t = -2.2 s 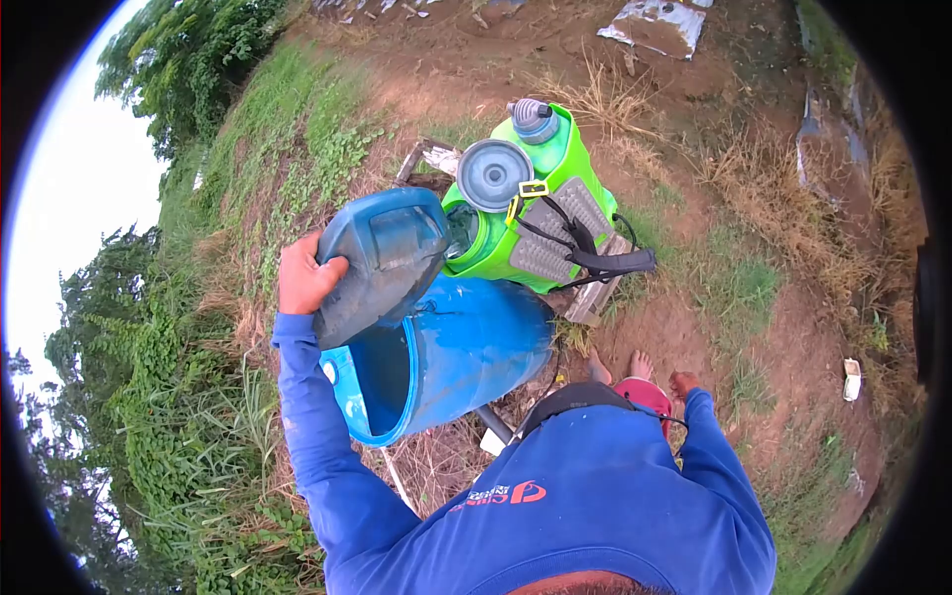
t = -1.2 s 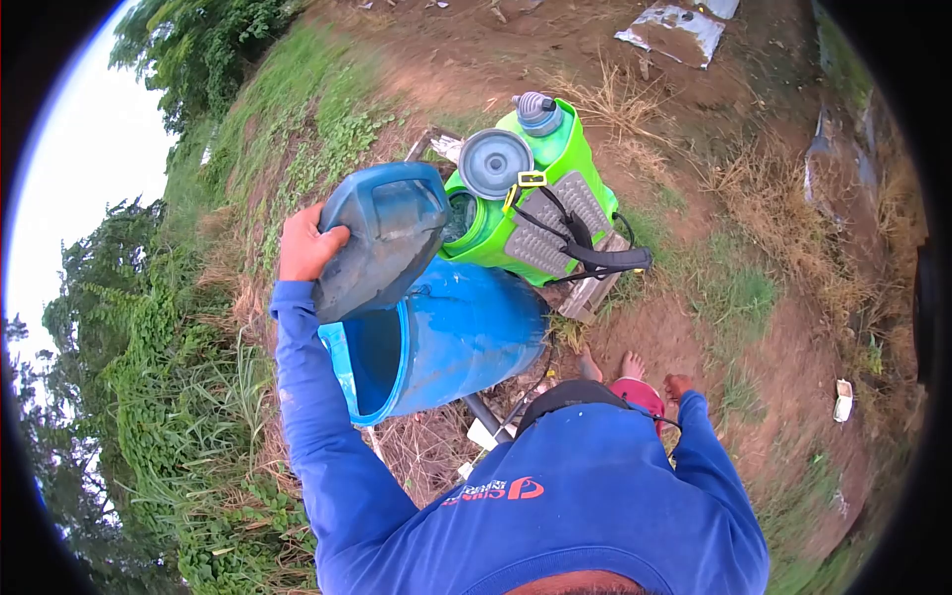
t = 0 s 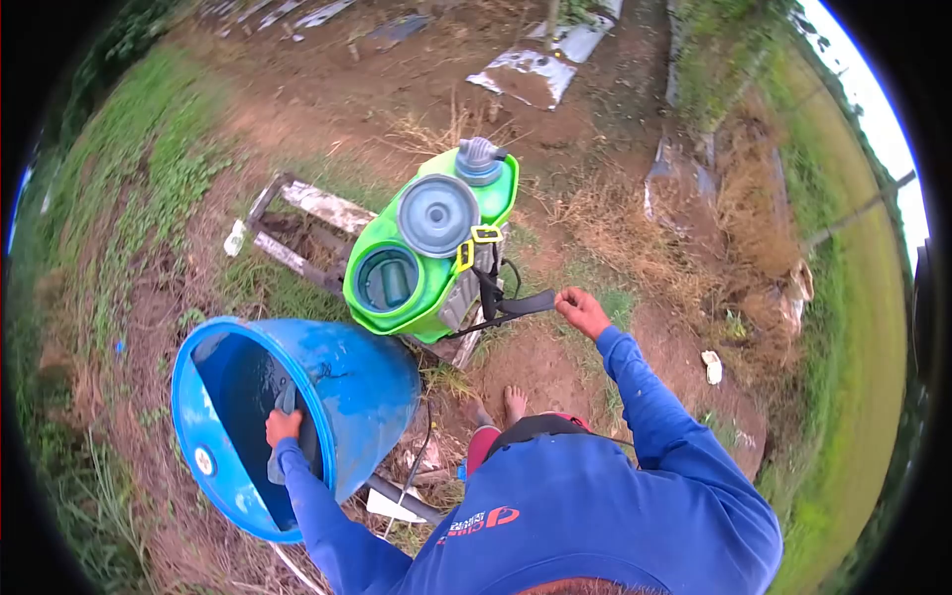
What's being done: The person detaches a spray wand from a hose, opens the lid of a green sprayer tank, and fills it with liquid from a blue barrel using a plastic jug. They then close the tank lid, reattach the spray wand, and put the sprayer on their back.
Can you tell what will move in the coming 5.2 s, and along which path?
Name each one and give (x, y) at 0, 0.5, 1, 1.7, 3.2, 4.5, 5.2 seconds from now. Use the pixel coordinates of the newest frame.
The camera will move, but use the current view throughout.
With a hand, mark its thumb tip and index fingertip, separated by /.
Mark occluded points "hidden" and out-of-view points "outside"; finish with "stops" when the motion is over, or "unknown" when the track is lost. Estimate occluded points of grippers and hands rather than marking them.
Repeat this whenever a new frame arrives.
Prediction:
cut-open blue plastic jug: (289, 424) (271, 418) (269, 470) (679, 251) (652, 254) hidden (636, 226)
left hand: (296, 414)/(283, 415) (259, 435)/(258, 435) (248, 531)/(248, 528) (634, 278)/(628, 268) (617, 261)/(609, 250) (611, 270)/(597, 264) (617, 238)/(602, 238)
right hand: (559, 300)/(560, 302) (634, 433)/(636, 440) (641, 369)/(638, 372) (702, 361)/(699, 367) (709, 329)/(701, 336) (728, 345)/(723, 353) (718, 300)/(711, 310)

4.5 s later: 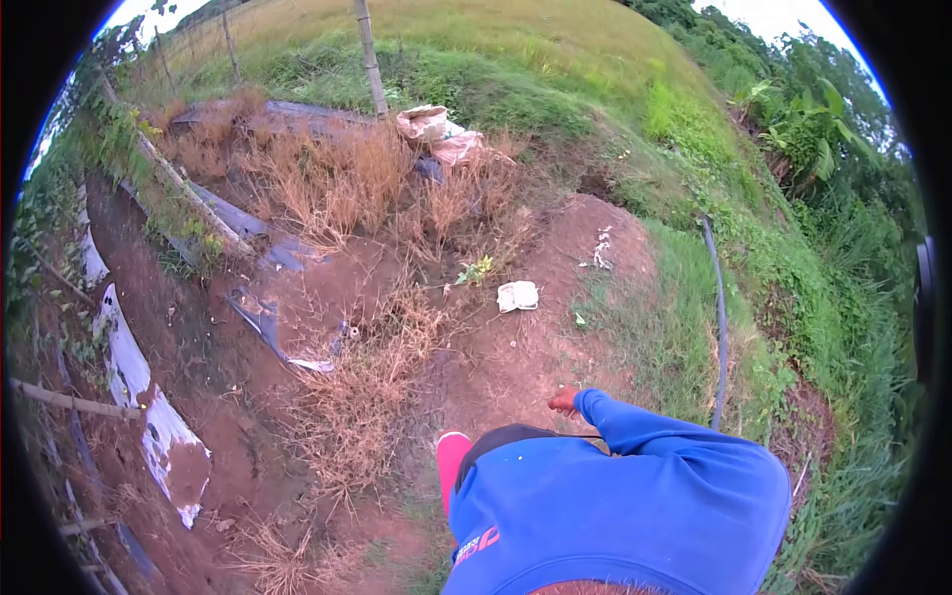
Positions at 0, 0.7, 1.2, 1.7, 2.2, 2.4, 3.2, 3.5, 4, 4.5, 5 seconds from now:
cut-open blue plastic jug: hidden (393, 547) (408, 552) (547, 547) outside outside hidden hidden hidden hidden hidden
left hand: (439, 554)/(430, 557) (402, 550)/(400, 554) (420, 559)/(413, 559) (563, 545)/(569, 545) outside outside unknown
right hand: (545, 406)/(552, 410) (480, 415)/(490, 419) (452, 411)/(463, 411) (436, 395)/(440, 393) (410, 446)/(417, 440) (402, 479)/(406, 473) (430, 583)/(434, 578) (434, 571)/(435, 564) outside/(438, 593) outside outside/(445, 593)

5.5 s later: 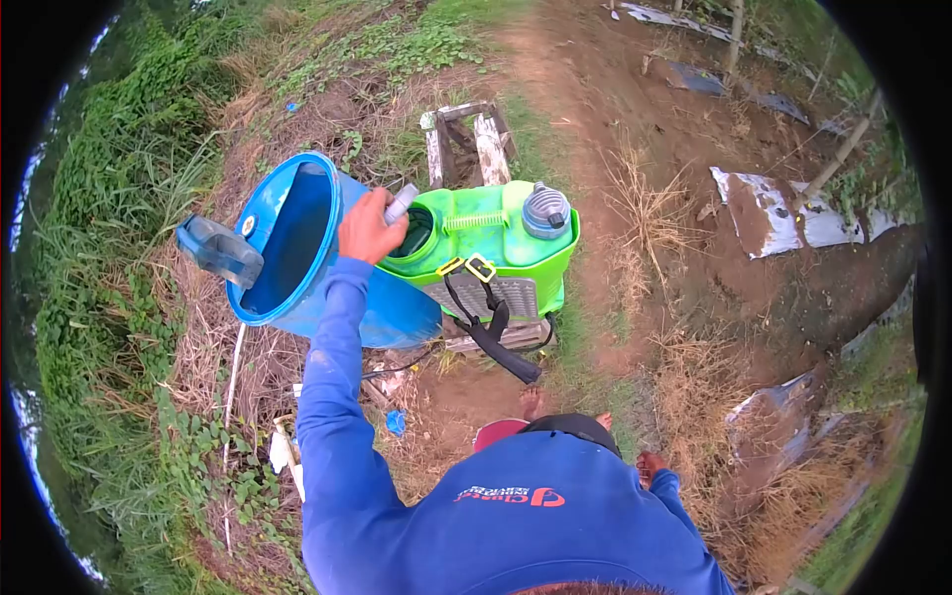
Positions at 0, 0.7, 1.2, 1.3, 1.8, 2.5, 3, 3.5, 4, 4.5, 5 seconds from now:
round grey tank lid: (397, 207) (408, 228) (407, 229) (406, 229) (412, 230) (409, 232) (411, 232) (417, 229) (421, 229) (410, 234) (410, 234)
green backpack sprayer with black straps: (479, 250) (479, 250) (479, 250) (479, 250) (479, 250) (479, 250) (479, 250) (479, 250) (479, 250) (500, 250) (490, 256)
left hand: (404, 215)/(388, 203) (434, 231)/(414, 191) (429, 230)/(407, 191) (430, 237)/(412, 190) (429, 243)/(416, 193) (434, 198)/(406, 194) (432, 206)/(406, 193) (429, 249)/(421, 198) (431, 247)/(427, 199) (499, 310)/(494, 292) (427, 370)/(420, 355)
right hand: (638, 456)/(637, 462) (629, 443)/(628, 446) (617, 448)/(617, 452) (614, 447)/(615, 451) (616, 448)/(615, 453) (618, 443)/(618, 447) (589, 410)/(591, 413) (496, 323)/(519, 320) (546, 332)/(554, 330) (619, 348)/(638, 352) (546, 404)/(571, 388)

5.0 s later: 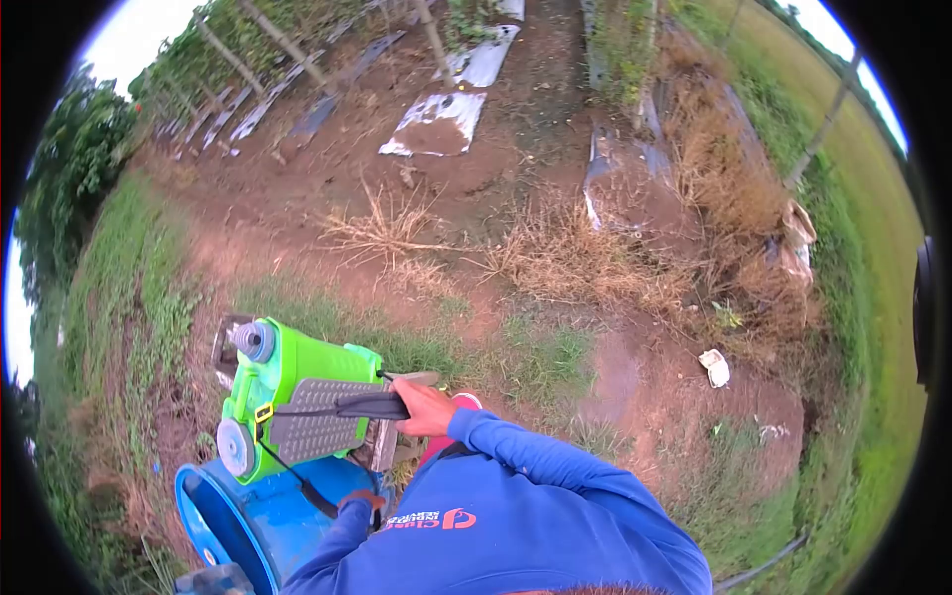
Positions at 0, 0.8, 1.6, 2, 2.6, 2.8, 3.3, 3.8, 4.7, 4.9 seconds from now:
left hand: (381, 498)/(369, 497) (413, 316)/(413, 326) (515, 356)/(513, 355) (501, 390)/(496, 385) (500, 384)/(499, 380) (501, 384)/(501, 380) (468, 467)/(485, 470) (374, 498)/(383, 507) (402, 502)/(414, 512) (397, 495)/(412, 506)
right hand: (397, 422)/(395, 393) (346, 332)/(355, 303) (347, 340)/(346, 327) (394, 354)/(398, 345) (414, 501)/(413, 500) (409, 509)/(404, 505) (416, 532)/(410, 525) (454, 525)/(440, 519) (397, 445)/(401, 429) (383, 468)/(389, 452)

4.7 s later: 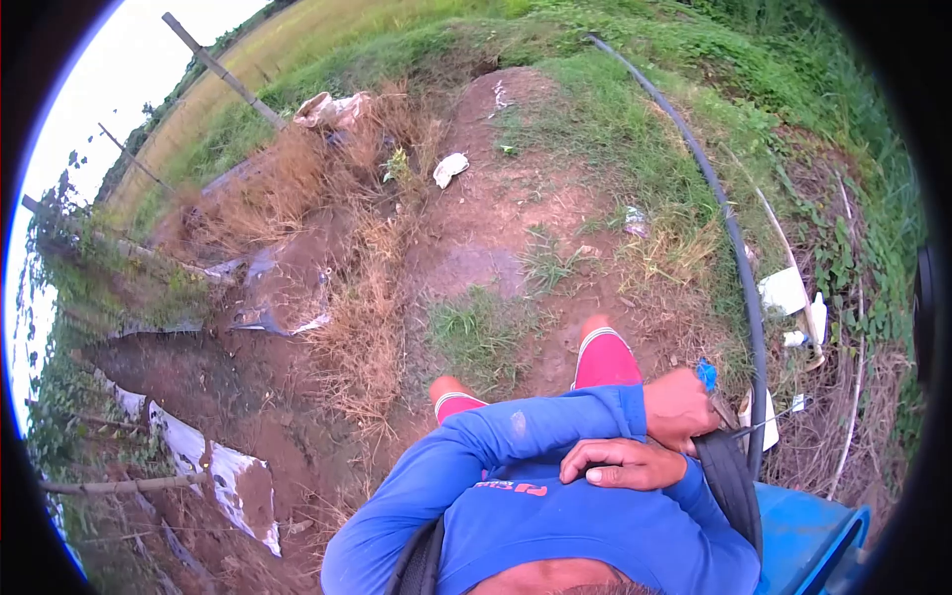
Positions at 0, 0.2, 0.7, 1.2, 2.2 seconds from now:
left hand: (684, 446)/(693, 423) (677, 456)/(686, 428) (650, 417)/(626, 397) (585, 367)/(577, 380) (524, 321)/(530, 332)
right hand: (593, 484)/(566, 487) (641, 493)/(612, 494) (718, 484)/(743, 455) (807, 513)/(788, 511) (601, 262)/(601, 269)

